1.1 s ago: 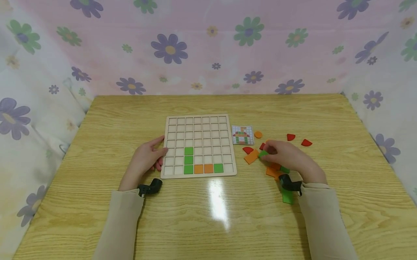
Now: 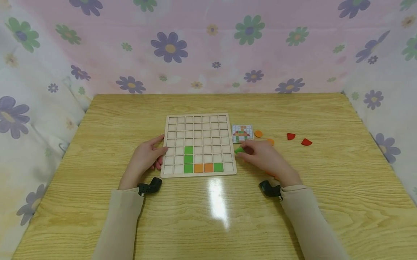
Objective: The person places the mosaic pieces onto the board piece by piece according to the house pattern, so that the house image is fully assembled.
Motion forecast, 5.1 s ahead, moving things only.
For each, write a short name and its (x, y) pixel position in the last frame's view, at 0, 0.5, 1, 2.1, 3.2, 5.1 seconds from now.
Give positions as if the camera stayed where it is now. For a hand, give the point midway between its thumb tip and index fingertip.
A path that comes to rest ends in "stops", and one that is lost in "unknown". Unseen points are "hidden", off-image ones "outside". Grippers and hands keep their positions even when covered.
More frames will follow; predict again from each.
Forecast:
green square tile: (239, 150) (229, 154) (219, 156) stops
green square tile: (285, 168) (285, 168) (285, 168) (285, 168) (285, 168) (283, 156)
right hand: (243, 155) (231, 156) (224, 156) (225, 156) (278, 152) (285, 157)

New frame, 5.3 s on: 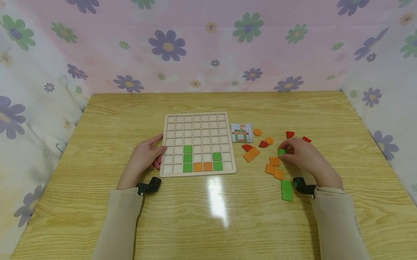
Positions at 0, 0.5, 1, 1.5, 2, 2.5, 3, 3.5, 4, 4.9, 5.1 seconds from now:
green square tile: (281, 152) (279, 148) (266, 140) (246, 143) (236, 142) (219, 145) (216, 146) stops
right hand: (284, 155) (281, 150) (267, 143) (250, 143) (239, 142) (224, 144) (220, 146) (220, 146) (219, 147) (238, 134) (246, 132)

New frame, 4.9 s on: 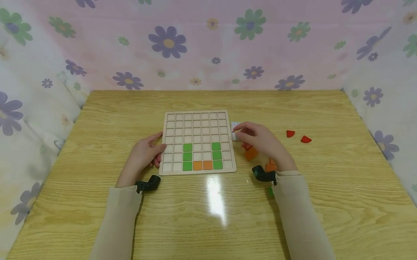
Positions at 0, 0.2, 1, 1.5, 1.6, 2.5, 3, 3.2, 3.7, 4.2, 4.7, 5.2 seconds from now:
orange square tile: (272, 161) (272, 161) (272, 161) (272, 161) (272, 161) (274, 158) (274, 158) (274, 157) (273, 156) (273, 157) (269, 154) (259, 151)
right hand: (239, 133) (247, 131) (261, 146) (271, 152) (272, 153) (276, 159) (276, 158) (276, 158) (275, 157) (275, 156) (272, 151) (263, 149)

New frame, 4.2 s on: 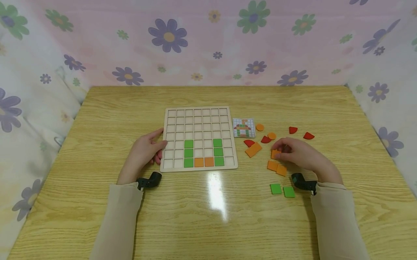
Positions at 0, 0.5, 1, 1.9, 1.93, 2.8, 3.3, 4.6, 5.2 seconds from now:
orange square tile: (276, 154) (271, 151) (261, 148) (233, 146) (232, 146) (204, 144) (198, 139) (189, 135) (189, 135)
right hand: (277, 153) (274, 148) (265, 146) (237, 147) (236, 147) (208, 145) (202, 139) (194, 135) (193, 135)

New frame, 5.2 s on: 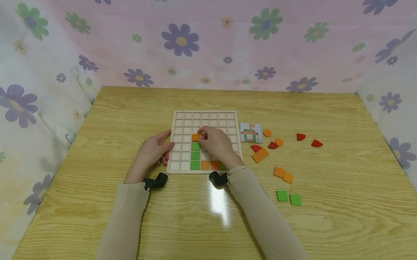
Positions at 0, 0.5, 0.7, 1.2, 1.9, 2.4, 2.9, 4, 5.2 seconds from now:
right hand: (201, 138) (201, 138) (201, 137) (207, 132) (225, 130) (242, 138) (258, 145) (267, 154) (266, 152)

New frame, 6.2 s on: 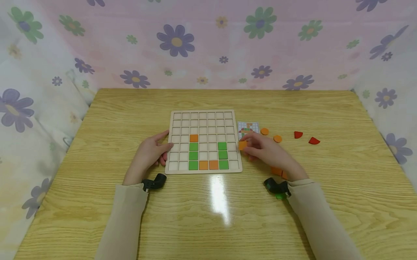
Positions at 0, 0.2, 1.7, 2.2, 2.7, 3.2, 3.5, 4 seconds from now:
orange square tile: (243, 145) (239, 145) (212, 138) (207, 138) (206, 140) stops
right hand: (245, 145) (241, 145) (216, 139) (212, 138) (210, 141) stops

